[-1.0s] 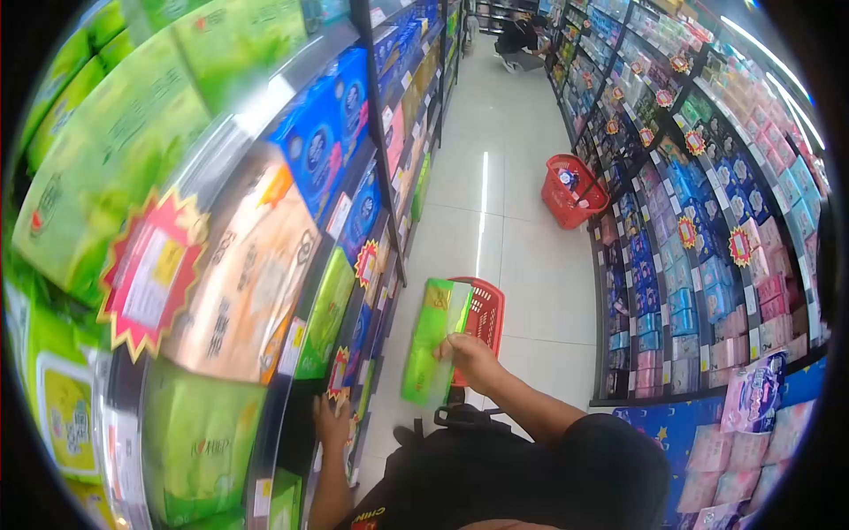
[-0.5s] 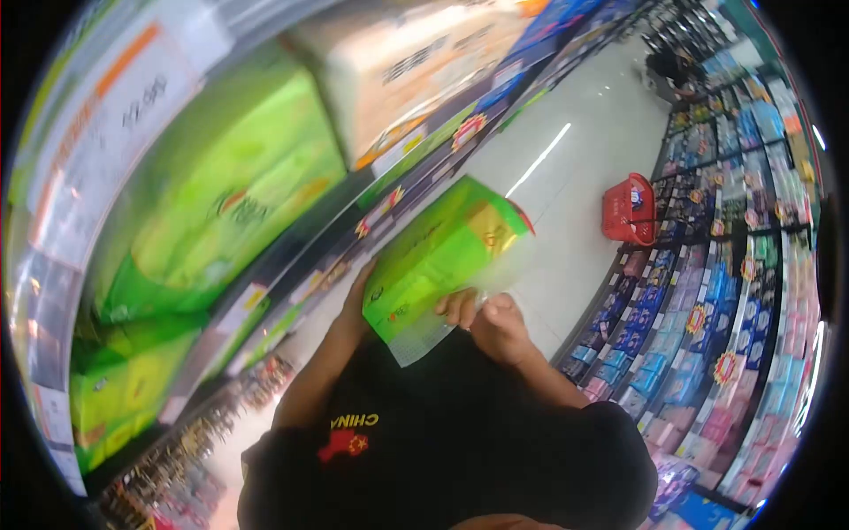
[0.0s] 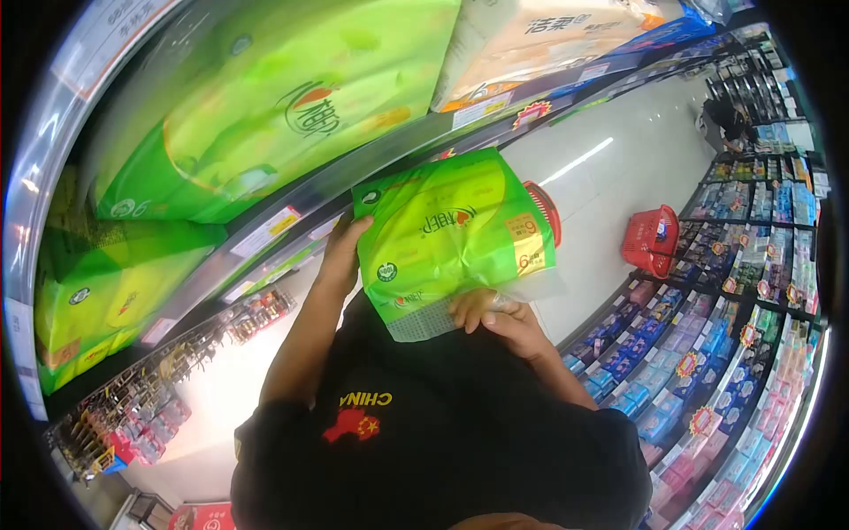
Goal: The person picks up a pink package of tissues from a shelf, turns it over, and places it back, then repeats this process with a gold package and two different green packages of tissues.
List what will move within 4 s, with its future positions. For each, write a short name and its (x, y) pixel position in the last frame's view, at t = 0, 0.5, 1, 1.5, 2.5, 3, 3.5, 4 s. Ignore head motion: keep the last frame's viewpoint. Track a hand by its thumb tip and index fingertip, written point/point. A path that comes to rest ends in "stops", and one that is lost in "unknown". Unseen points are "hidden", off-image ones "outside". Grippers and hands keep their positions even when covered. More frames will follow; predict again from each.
green six-pack tissue package with clear handle: (451, 236) (382, 251) (361, 204) (361, 189) (360, 184) (353, 190) stops
left hand: (367, 220)/(372, 206) (303, 253)/(314, 240) (273, 227)/(288, 218) (284, 223)/(283, 214) (288, 217)/(279, 204) (277, 218)/(269, 209) (287, 210)/(284, 201) (283, 207)/(279, 200)
right hand: (487, 316)/(471, 330) (412, 324)/(405, 320) (376, 239)/(366, 241) (367, 217)/(355, 204) (420, 172)/(421, 148) (413, 167)/(413, 150) stops

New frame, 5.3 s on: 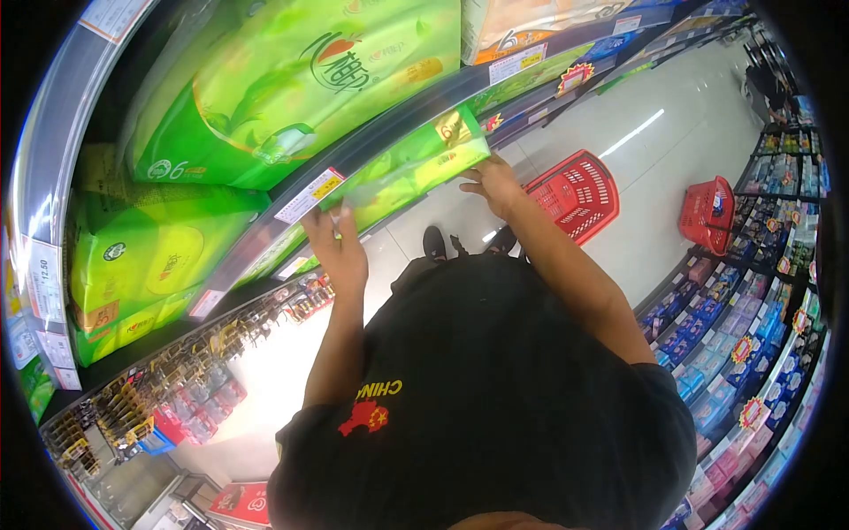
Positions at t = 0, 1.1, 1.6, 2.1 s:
green six-pack tissue package with clear handle: (406, 170) (481, 214) (585, 186) (610, 211)
left hand: (346, 209)/(342, 204) (380, 221)/(388, 198) (478, 172)/(497, 166) (511, 184)/(526, 183)
right hand: (471, 154)/(466, 145) (536, 185)/(517, 171) (680, 205)/(648, 173) (699, 209)/(675, 190)

